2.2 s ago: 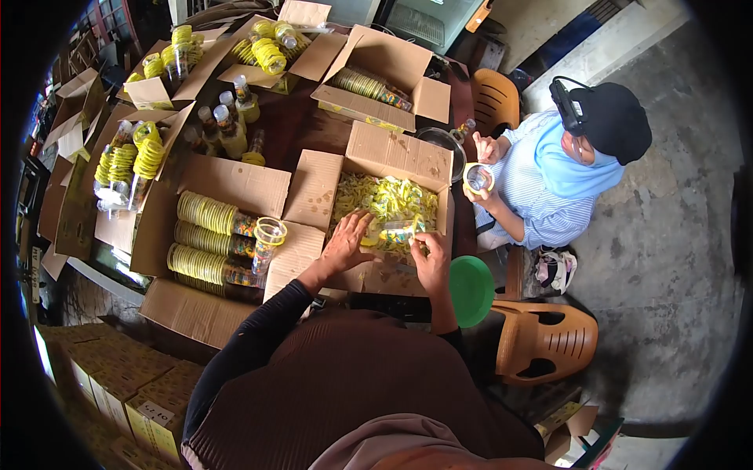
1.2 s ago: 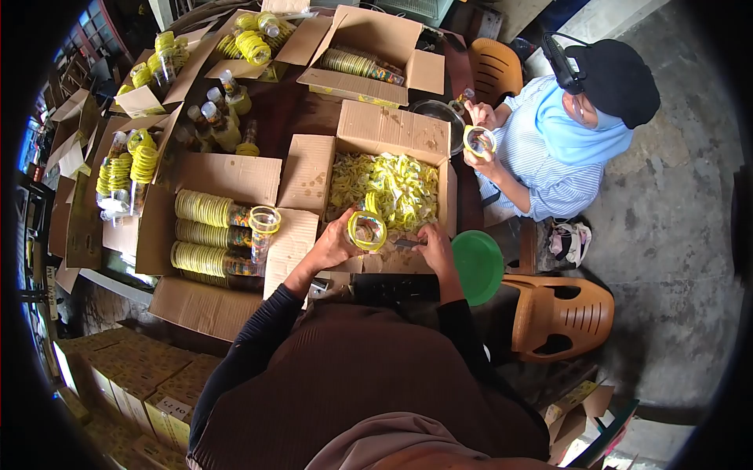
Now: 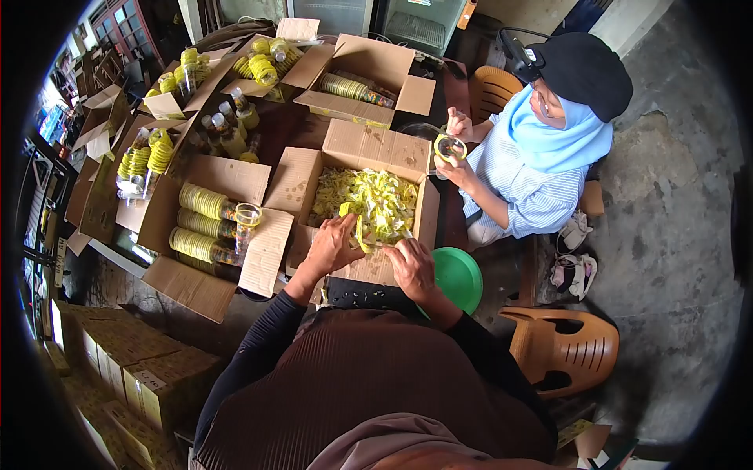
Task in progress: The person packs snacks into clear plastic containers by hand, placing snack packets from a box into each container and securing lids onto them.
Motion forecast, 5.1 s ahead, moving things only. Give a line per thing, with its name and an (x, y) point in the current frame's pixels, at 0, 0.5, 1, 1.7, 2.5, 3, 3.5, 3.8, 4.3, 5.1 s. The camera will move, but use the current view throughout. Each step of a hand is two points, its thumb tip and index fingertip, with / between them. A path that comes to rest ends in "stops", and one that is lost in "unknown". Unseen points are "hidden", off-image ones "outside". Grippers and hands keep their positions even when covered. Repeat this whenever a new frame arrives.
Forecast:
clear plastic cup with yellow rim: (352, 235) (345, 231) (344, 231) (347, 246) (364, 256) (360, 240) (350, 220) (346, 217) stops
small knife: (381, 247) (374, 244) (371, 241) (374, 255) (395, 257) (388, 242) (389, 219) (379, 227) (373, 225) (367, 219)
left hand: (358, 249)/(354, 211) (355, 244)/(344, 213) (352, 241)/(341, 221) (353, 257)/(354, 234) (374, 266)/(368, 245) (375, 251)/(368, 236) (359, 232)/(352, 205) (354, 231)/(345, 199) (359, 230)/(346, 190) (352, 225)/(357, 198)
right hand: (392, 255)/(386, 247) (382, 253)/(380, 245) (378, 252)/(374, 244) (385, 263)/(383, 255) (403, 257)/(402, 254) (395, 250)/(394, 245) (393, 223)/(395, 219) (386, 231)/(385, 229) (383, 231)/(378, 224) (371, 222)/(371, 217)

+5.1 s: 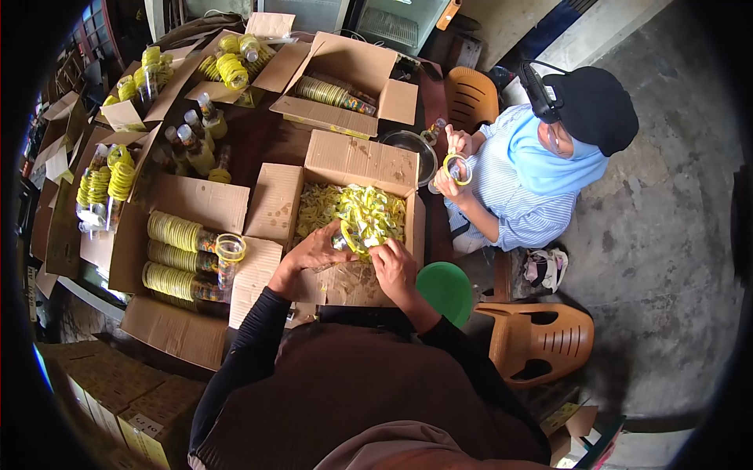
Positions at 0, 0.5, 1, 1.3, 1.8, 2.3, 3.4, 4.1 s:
small knife: (369, 250) (370, 249) (375, 251) (375, 253) (385, 246) (379, 256) (373, 252) (372, 257)
left hand: (352, 256)/(353, 225) (355, 255)/(355, 229) (358, 257)/(352, 222) (353, 256)/(342, 218) (345, 255)/(349, 227) (356, 259)/(347, 227) (352, 258)/(355, 236) (355, 256)/(354, 242)
right hand: (374, 252)/(374, 248) (376, 250)/(376, 250) (383, 254)/(380, 249) (376, 252)/(378, 248) (389, 249)/(392, 246) (382, 260)/(381, 256) stops

